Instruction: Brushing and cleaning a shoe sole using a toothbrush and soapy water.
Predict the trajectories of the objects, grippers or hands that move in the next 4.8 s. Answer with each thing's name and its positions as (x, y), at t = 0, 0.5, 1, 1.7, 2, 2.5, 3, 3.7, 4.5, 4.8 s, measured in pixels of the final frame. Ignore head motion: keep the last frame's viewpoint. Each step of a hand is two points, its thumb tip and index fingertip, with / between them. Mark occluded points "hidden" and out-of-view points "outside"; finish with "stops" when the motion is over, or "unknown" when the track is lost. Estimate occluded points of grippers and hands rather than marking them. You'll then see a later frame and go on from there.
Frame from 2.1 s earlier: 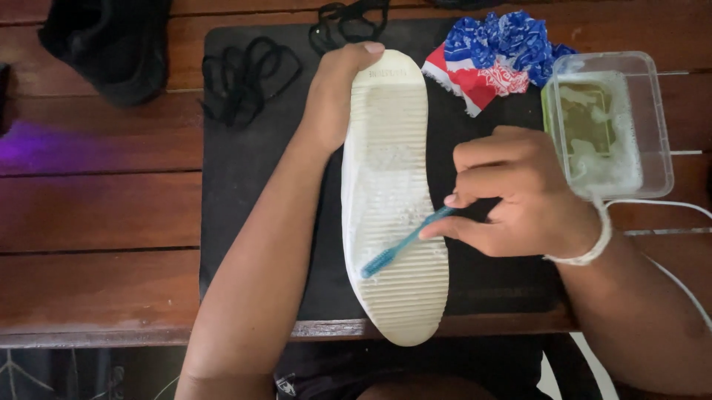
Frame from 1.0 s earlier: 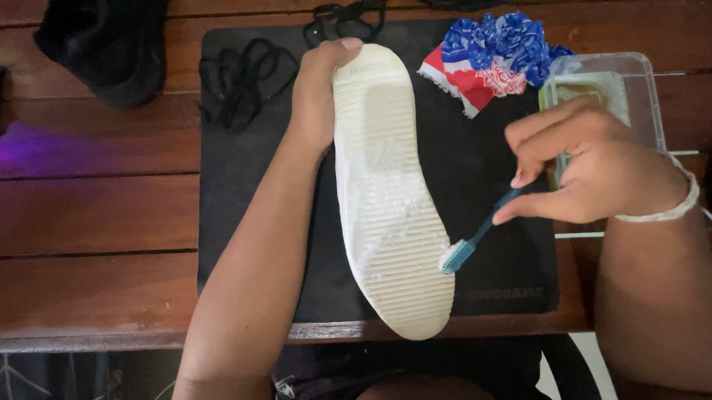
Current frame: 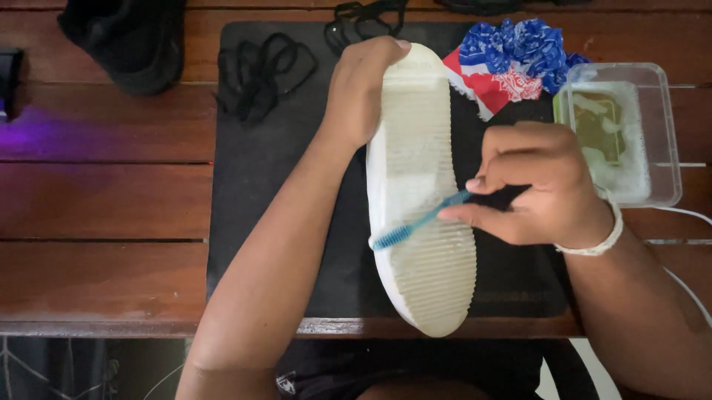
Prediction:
blue toothbrush: (458, 199) (490, 148) (498, 162) (510, 123) (491, 179) (468, 173) (466, 167) (505, 100) (507, 136) (507, 123)
left hand: (400, 67)/(405, 50) (389, 46)/(400, 63) (388, 40)/(377, 69) (389, 43)/(374, 68) (390, 42)/(377, 73) (388, 44)/(403, 59) (390, 41)/(385, 74) (385, 40)/(401, 52) (386, 37)/(383, 64) (386, 39)/(398, 55)
right hand: (441, 222)/(481, 193) (478, 155)/(524, 144) (487, 168)/(520, 150) (489, 120)/(555, 135) (472, 191)/(540, 177) (447, 182)/(507, 176) (448, 174)/(494, 170) (487, 95)/(551, 116) (490, 140)/(547, 150) (490, 120)/(559, 141)

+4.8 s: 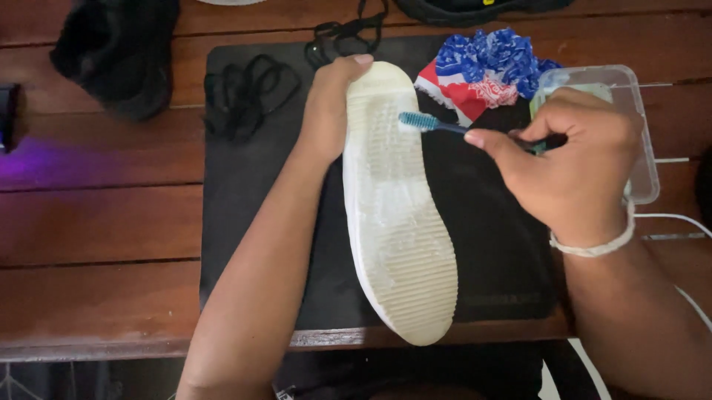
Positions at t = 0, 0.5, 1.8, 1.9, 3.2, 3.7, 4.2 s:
sneaker with white ribbed sole: (390, 203) (392, 204) (394, 208) (397, 209) (404, 208) stops
blue toothbrush: (481, 133) (467, 121) (435, 120) (439, 118) (469, 110) (462, 113) (458, 111)
left hand: (362, 59)/(375, 72) (363, 57)/(354, 94) (328, 30)/(364, 97) (334, 30)/(367, 100) unknown
right hand: (465, 131)/(531, 148) (444, 114)/(503, 138) (414, 120)/(477, 142) (420, 111)/(475, 132) (458, 106)/(512, 133) (448, 107)/(511, 137) (444, 107)/(504, 133)

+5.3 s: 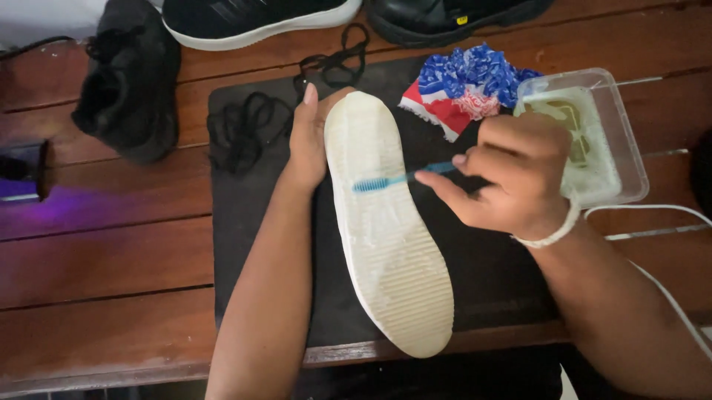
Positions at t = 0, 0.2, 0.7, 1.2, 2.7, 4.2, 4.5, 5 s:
sneaker with white ribbed sole: (382, 223) (381, 225) (370, 232) (364, 234) (343, 244) stops
blue toothbrush: (432, 171) (446, 138) (434, 176) (428, 200) (431, 198) (419, 207) (428, 214) (421, 193)
left hand: (312, 84)/(360, 122) (310, 88)/(358, 122) (284, 94)/(358, 111) (273, 107)/(360, 109) (232, 98)/(333, 118) (237, 96)/(337, 117) stops
right hand: (412, 175)/(465, 170) (432, 141)/(489, 145) (421, 184)/(471, 176) (420, 208)/(461, 185) (419, 203)/(428, 204) (403, 208)/(413, 208) (414, 227)/(422, 218) (410, 194)/(419, 190)

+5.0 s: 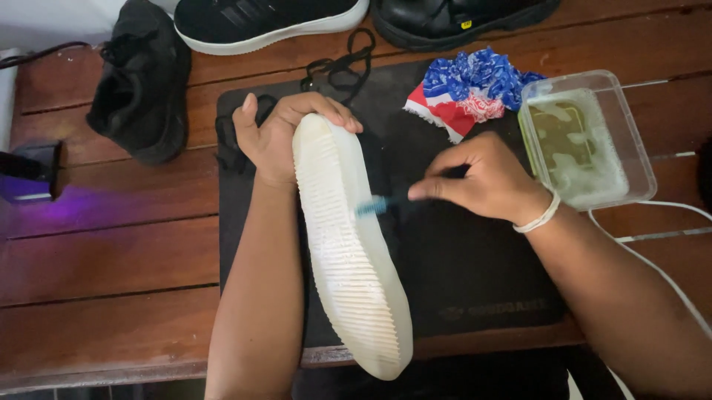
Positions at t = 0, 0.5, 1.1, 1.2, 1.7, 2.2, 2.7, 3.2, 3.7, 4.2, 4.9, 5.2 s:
blue toothbrush: (423, 193) (440, 246) (433, 225) (432, 242) (423, 245) (429, 217) (432, 221) (435, 230) (437, 199) (435, 231) (426, 243) (425, 239)
left hand: (246, 99)/(341, 119) (249, 98)/(342, 118) (253, 100)/(345, 118) (246, 99)/(341, 120) (259, 100)/(346, 124) (260, 99)/(348, 124) (259, 98)/(347, 124) (257, 99)/(345, 125) (256, 99)/(346, 123) (257, 100)/(344, 124) (262, 97)/(348, 124) (264, 97)/(347, 123)
right hand: (412, 195)/(421, 190) (430, 256)/(441, 243) (418, 224)/(454, 220) (419, 251)/(450, 233) (410, 254)/(449, 237) (416, 220)/(446, 217) (422, 226)/(442, 218) (425, 237)/(447, 223) (427, 201)/(450, 193) (429, 236)/(445, 223) (416, 246)/(434, 238) (415, 246)/(431, 238)

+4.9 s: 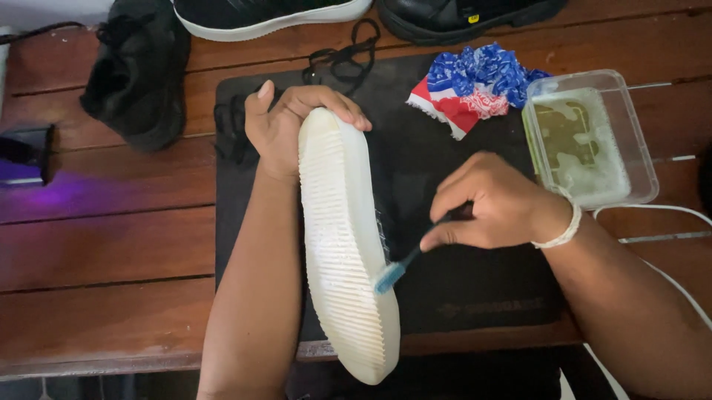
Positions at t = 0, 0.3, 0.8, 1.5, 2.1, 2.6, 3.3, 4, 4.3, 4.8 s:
blue toothbrush: (429, 240) (429, 235) (423, 182) (419, 168) (426, 159) (428, 197) (419, 188) (422, 174) (421, 181) (422, 168)
right hand: (419, 242)/(437, 235) (418, 243)/(435, 235) (409, 183)/(430, 181) (409, 171)/(424, 175) (417, 156)/(438, 163) (412, 198)/(430, 200) (403, 189)/(413, 187) (412, 178)/(422, 181) (411, 183)/(424, 180) (414, 167)/(433, 173)

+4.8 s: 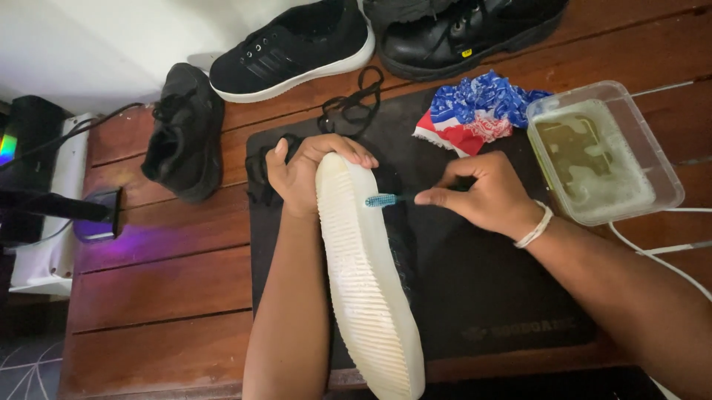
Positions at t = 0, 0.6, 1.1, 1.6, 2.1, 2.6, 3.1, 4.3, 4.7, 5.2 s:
blue toothbrush: (427, 197) (426, 202) (432, 212) (431, 225) (432, 217) (440, 213) (433, 209) (425, 219) (425, 231) (428, 225)
right hand: (419, 196)/(439, 200) (416, 202)/(438, 203) (424, 213)/(447, 214) (421, 224)/(443, 222) (425, 219)/(439, 211) (434, 215)/(454, 212) (426, 209)/(450, 208) (419, 216)/(450, 219) (421, 231)/(451, 230) (421, 230)/(444, 219)

